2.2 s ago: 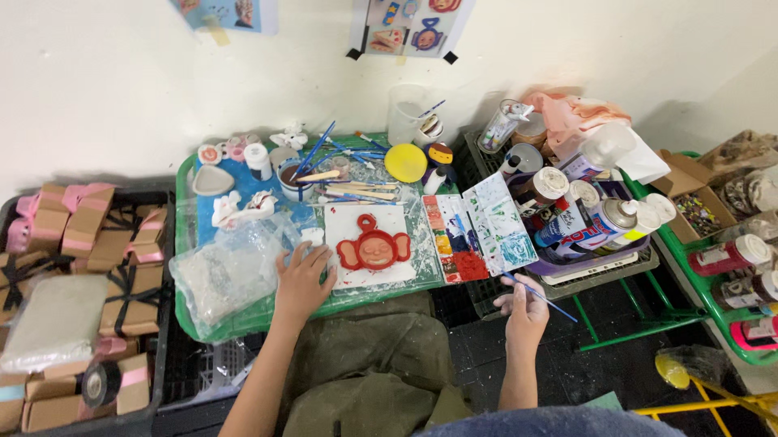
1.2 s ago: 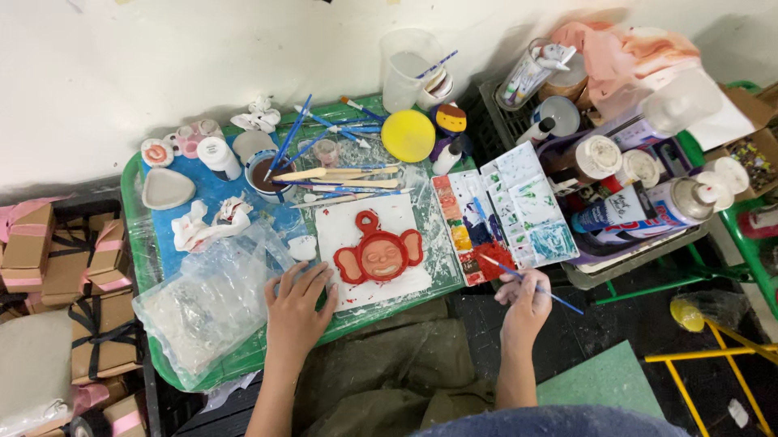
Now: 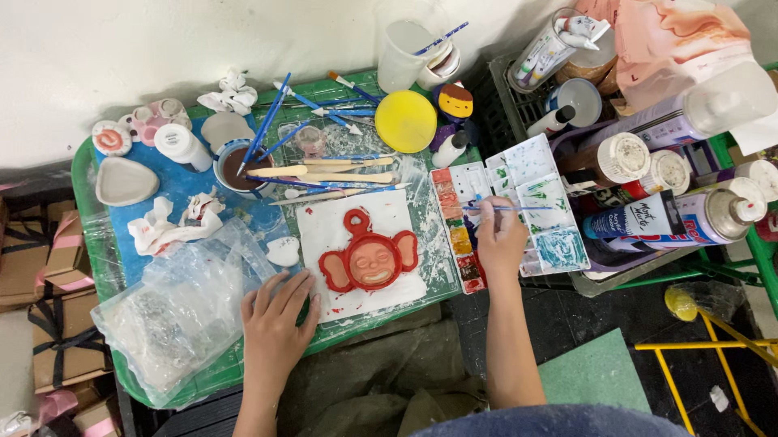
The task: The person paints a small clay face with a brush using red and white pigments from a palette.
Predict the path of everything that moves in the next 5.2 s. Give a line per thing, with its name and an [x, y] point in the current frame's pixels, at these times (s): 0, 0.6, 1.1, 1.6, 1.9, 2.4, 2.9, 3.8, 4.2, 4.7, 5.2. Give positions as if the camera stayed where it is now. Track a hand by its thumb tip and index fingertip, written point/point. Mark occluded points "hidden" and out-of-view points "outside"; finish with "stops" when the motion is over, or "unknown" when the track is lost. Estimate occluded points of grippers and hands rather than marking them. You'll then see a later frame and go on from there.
thin blue paintbrush: [507, 208] [518, 211] [473, 232] [410, 243] [411, 242] [411, 241] [409, 242] [410, 238] [415, 241] [406, 231] [414, 233]
right hand: [481, 205]/[480, 206] [492, 205]/[490, 206] [475, 222]/[465, 225] [390, 243]/[386, 246] [395, 241]/[390, 242] [390, 242]/[388, 245] [389, 244]/[387, 245] [389, 245]/[386, 247] [390, 244]/[390, 246] [382, 239]/[384, 241] [392, 233]/[393, 237]

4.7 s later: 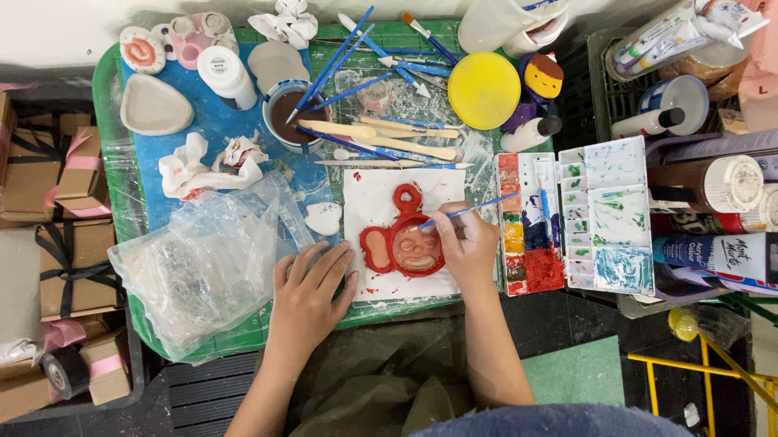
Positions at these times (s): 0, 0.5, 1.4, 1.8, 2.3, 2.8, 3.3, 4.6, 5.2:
thin blue paintbrush: [464, 211] [474, 215] [478, 216] [479, 219] [484, 222] [490, 223] [488, 225] [483, 228] [500, 234]
right hand: [436, 215]/[436, 217] [449, 211]/[449, 214] [455, 214]/[454, 217] [459, 214]/[457, 217] [464, 217]/[462, 219] [471, 218]/[467, 221] [467, 218]/[465, 219] [459, 223]/[456, 225] [484, 230]/[473, 237]

